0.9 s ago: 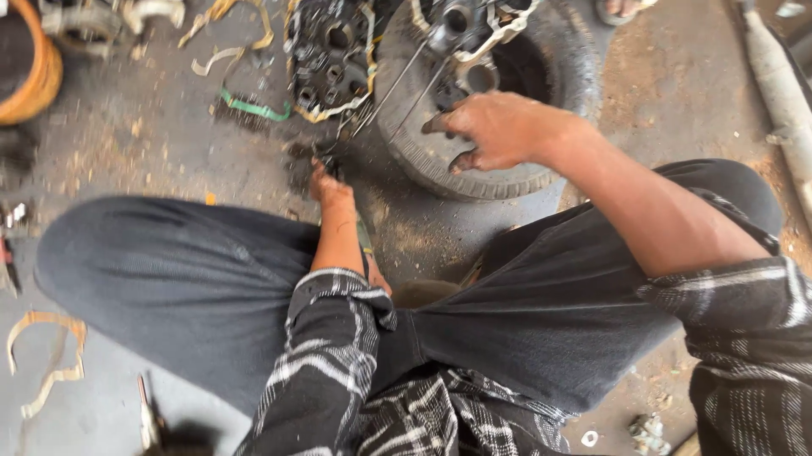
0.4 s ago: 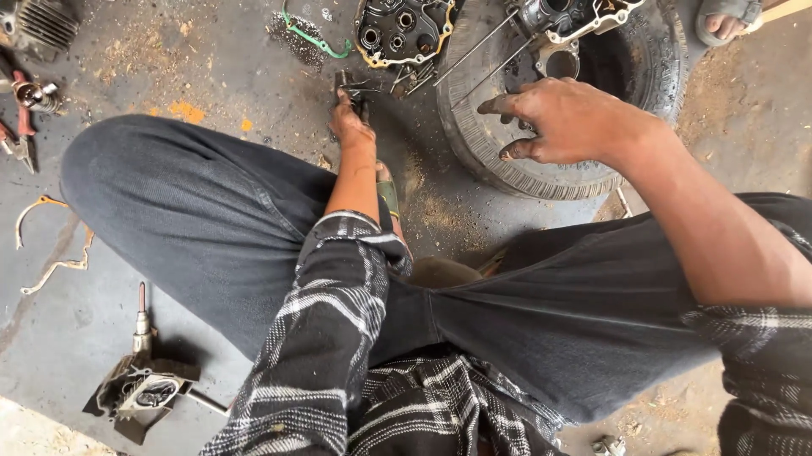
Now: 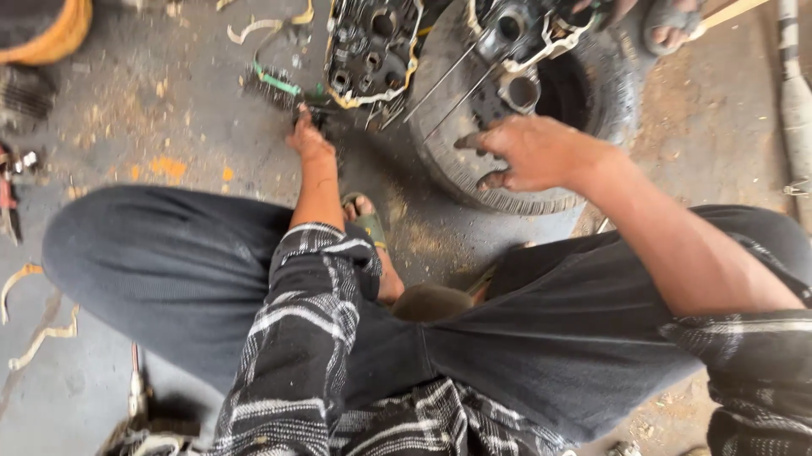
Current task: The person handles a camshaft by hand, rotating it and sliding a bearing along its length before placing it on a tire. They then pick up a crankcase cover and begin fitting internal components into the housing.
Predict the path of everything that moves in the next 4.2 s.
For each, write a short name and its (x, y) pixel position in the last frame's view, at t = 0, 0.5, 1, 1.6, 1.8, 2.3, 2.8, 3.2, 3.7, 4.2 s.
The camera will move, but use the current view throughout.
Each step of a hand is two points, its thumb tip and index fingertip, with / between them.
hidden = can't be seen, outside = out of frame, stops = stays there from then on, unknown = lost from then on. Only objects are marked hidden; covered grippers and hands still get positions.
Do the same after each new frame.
small oily black metal gear shaft assembly: (312, 119) (288, 104) (283, 101) (291, 107) (290, 103) (204, 74) (51, 22) (204, 123) outside outside
left hand: (299, 100)/(302, 113) (280, 85)/(278, 91) (271, 80)/(265, 83) (294, 106)/(278, 98) (299, 119)/(279, 92) unknown
right hand: (483, 188)/(460, 141) (560, 137)/(546, 77) (551, 151)/(535, 82) (538, 144)/(517, 80) (535, 128)/(518, 72) (521, 89)/(486, 24) (534, 89)/(512, 27) (552, 124)/(535, 76) (555, 132)/(542, 87) (564, 134)/(550, 90)

